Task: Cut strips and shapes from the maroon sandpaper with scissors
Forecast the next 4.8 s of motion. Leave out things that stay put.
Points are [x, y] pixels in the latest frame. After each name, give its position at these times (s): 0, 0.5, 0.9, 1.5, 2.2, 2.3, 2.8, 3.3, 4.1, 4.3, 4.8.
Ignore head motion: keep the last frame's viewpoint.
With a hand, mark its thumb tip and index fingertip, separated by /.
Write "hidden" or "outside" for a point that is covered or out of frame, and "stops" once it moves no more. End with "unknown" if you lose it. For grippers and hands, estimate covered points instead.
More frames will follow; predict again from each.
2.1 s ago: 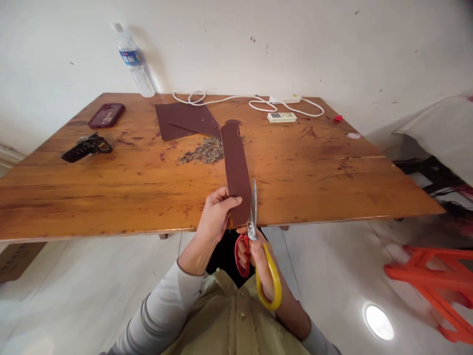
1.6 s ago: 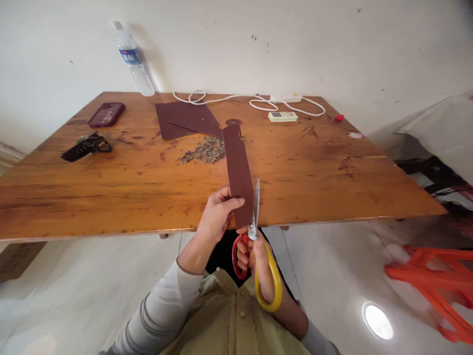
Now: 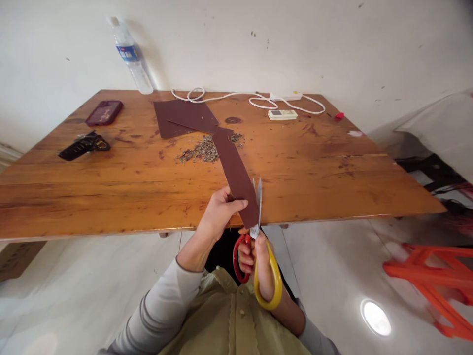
left hand: [251, 202]/[248, 196] [252, 199]/[247, 191] [250, 197]/[245, 194] [251, 198]/[246, 196] [251, 199]/[246, 196] [251, 199]/[246, 196] [248, 195]/[238, 200] [252, 197]/[245, 198] [259, 200]/[251, 204] stops
right hand: [258, 230]/[241, 236] [261, 232]/[242, 236] [260, 235]/[240, 236] [254, 236]/[242, 234] [257, 234]/[243, 235] [257, 234]/[244, 235] [257, 237]/[242, 237] [261, 233]/[246, 240] [267, 232]/[245, 237] stops

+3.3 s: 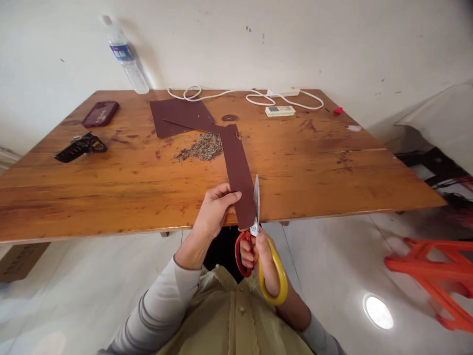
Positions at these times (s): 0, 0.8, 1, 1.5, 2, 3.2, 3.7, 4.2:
left hand: [248, 195]/[241, 196] [255, 198]/[247, 202] [256, 198]/[249, 203] [255, 198]/[247, 205] [246, 191]/[240, 186] [245, 191]/[239, 193] [244, 189]/[234, 193] [246, 188]/[238, 191]
right hand: [258, 230]/[243, 238] [264, 230]/[242, 235] [264, 230]/[245, 237] [264, 228]/[246, 237] [267, 233]/[243, 233] [254, 237]/[243, 234] [255, 233]/[240, 233] [254, 229]/[243, 232]

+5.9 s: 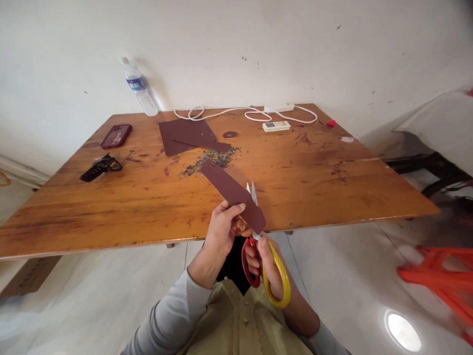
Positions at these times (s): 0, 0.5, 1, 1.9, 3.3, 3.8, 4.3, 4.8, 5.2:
maroon sandpaper strip: [234, 192] [225, 172] [220, 176] [234, 155] [241, 194] [231, 185] [227, 187] [227, 182] [228, 181]
red and yellow handled scissors: [257, 237] [259, 224] [270, 222] [281, 209] [265, 218] [261, 229] [255, 248] [259, 254] [260, 254]
left hand: [251, 204]/[241, 206] [242, 184]/[234, 182] [233, 188]/[229, 186] [228, 176]/[223, 186] [242, 213]/[239, 216] [239, 199]/[235, 202] [238, 201]/[232, 199] stops
right hand: [259, 233]/[249, 246] [264, 226]/[249, 239] [274, 223]/[256, 229] [279, 209]/[264, 213] [256, 222]/[253, 229] [252, 235]/[248, 244] [246, 259]/[242, 256] [247, 264]/[246, 259] [252, 266]/[248, 262]

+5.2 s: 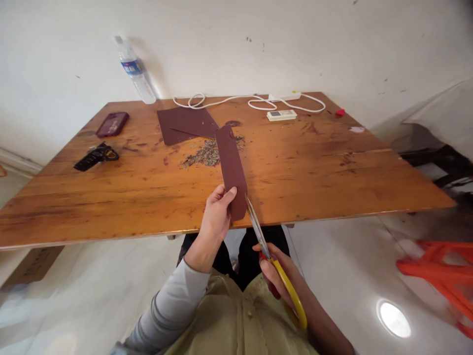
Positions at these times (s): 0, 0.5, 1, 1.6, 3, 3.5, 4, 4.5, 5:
maroon sandpaper strip: [231, 172] [234, 174] [233, 172] [243, 173] [248, 172] [247, 179] [249, 174] [243, 180] [242, 180]
red and yellow handled scissors: [265, 248] [268, 247] [266, 242] [262, 234] hidden [260, 232] [261, 234] stops
left hand: [243, 189]/[236, 188] [245, 194]/[240, 192] [247, 199]/[243, 193] [250, 202]/[248, 190] [251, 203]/[247, 185] [248, 198]/[237, 189] [253, 202]/[242, 200] [254, 203]/[240, 203] [254, 206]/[244, 204]
right hand: [256, 260]/[252, 256] [260, 264]/[257, 254] [271, 251]/[252, 246] [263, 246]/[250, 236] unknown

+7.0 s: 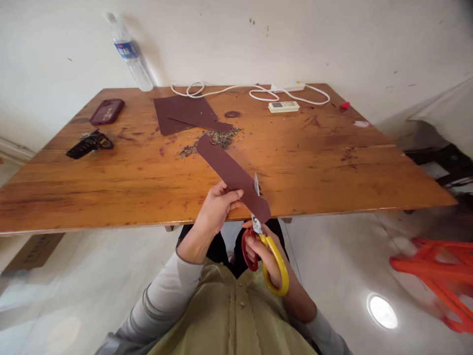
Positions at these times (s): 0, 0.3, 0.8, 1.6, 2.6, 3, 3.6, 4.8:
maroon sandpaper strip: [234, 177] [228, 172] [228, 163] [237, 161] [237, 160] [237, 159] [236, 158] [232, 157]
red and yellow handled scissors: [258, 227] [263, 232] [265, 240] [258, 229] [256, 226] [256, 226] [255, 224] hidden
left hand: [249, 192]/[245, 187] [238, 187]/[235, 179] [234, 178]/[234, 175] [241, 190]/[241, 179] stops
right hand: [243, 237]/[244, 229] [253, 246]/[250, 237] [255, 250]/[251, 243] [258, 241]/[244, 233] [253, 236]/[242, 232] [251, 234]/[242, 232] [253, 232]/[244, 232] unknown

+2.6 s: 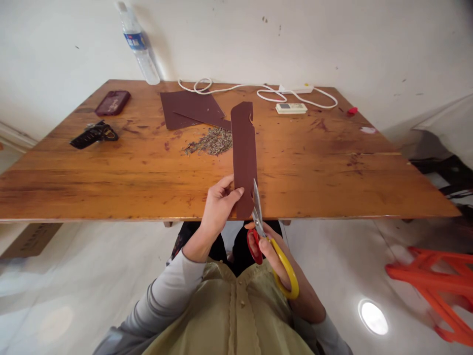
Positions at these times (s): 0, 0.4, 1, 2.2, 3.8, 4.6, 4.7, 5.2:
maroon sandpaper strip: [244, 159] [244, 158] [243, 156] [239, 155] [242, 157] [233, 160] stops
left hand: [246, 190]/[246, 179] [246, 189]/[246, 177] [246, 188]/[246, 176] [244, 188]/[244, 177] [245, 187]/[245, 178] [240, 185]/[236, 180] stops

